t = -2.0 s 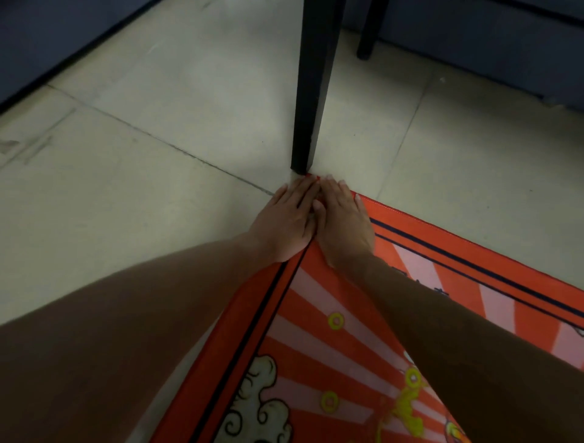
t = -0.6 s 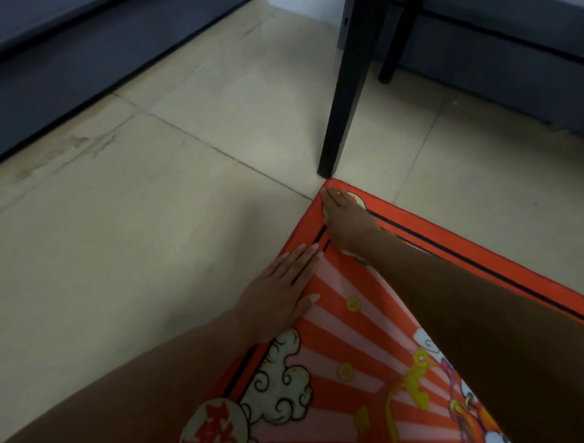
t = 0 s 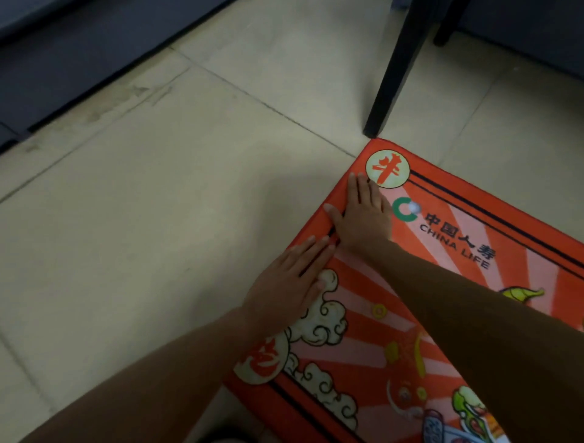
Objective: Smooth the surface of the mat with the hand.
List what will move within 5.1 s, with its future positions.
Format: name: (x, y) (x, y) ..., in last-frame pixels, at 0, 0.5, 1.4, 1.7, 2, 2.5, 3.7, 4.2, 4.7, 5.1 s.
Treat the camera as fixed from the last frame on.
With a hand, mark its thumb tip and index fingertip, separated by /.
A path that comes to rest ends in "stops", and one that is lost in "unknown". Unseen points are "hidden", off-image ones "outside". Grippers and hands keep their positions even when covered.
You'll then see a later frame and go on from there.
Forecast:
left hand: (321, 279)/(327, 245) (299, 308)/(307, 271) (285, 334)/(293, 295) (286, 334)/(293, 293) (284, 333)/(293, 291) (291, 325)/(298, 283) (527, 292)/(535, 270) outside outside outside
right hand: (330, 201)/(357, 172) (324, 206)/(348, 184) (295, 239)/(323, 207) (292, 247)/(319, 214) (305, 249)/(320, 212) (339, 235)/(363, 204) outside outside outside outside

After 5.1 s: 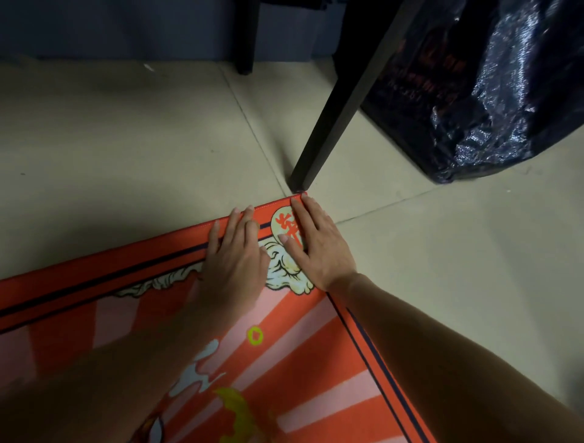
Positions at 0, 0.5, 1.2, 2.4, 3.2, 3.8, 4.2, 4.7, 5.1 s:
left hand: (260, 249)/(252, 227) (283, 228)/(282, 208) (290, 227)/(287, 200) (297, 233)/(299, 200) (318, 315)/(306, 275) (324, 312)/(315, 269) (340, 395)/(333, 342) (338, 388)/(341, 339) (353, 393)/(359, 338)
right hand: (283, 232)/(297, 197) (293, 225)/(298, 197) (299, 222)/(302, 193) (330, 288)/(334, 250) (332, 285)/(333, 248) (373, 370)/(373, 324) (376, 377)/(374, 328) (400, 434)/(401, 377) (403, 441)/(403, 376)

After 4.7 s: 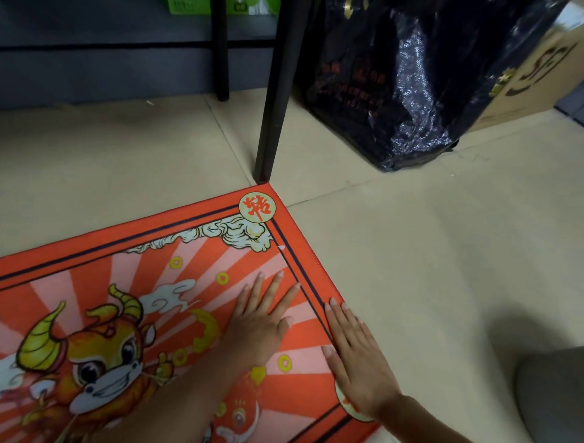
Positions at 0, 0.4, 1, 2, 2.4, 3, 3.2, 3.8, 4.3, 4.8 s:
left hand: (286, 319)/(292, 286) (290, 313)/(298, 278) (288, 317)/(293, 285) (283, 312)/(291, 283) (266, 262)/(272, 238) (250, 238)/(263, 227) (252, 230)/(252, 210) (248, 223)/(247, 204) (245, 215)/(248, 197) (246, 214)/(248, 195)
right hand: (329, 345)/(332, 307) (327, 346)/(331, 305) (339, 365)/(347, 323) (331, 340)/(335, 300) (309, 295)/(309, 263) (275, 228)/(277, 204) (269, 213)/(271, 192) (263, 211)/(266, 189) (258, 209)/(265, 186) (257, 209)/(265, 185)

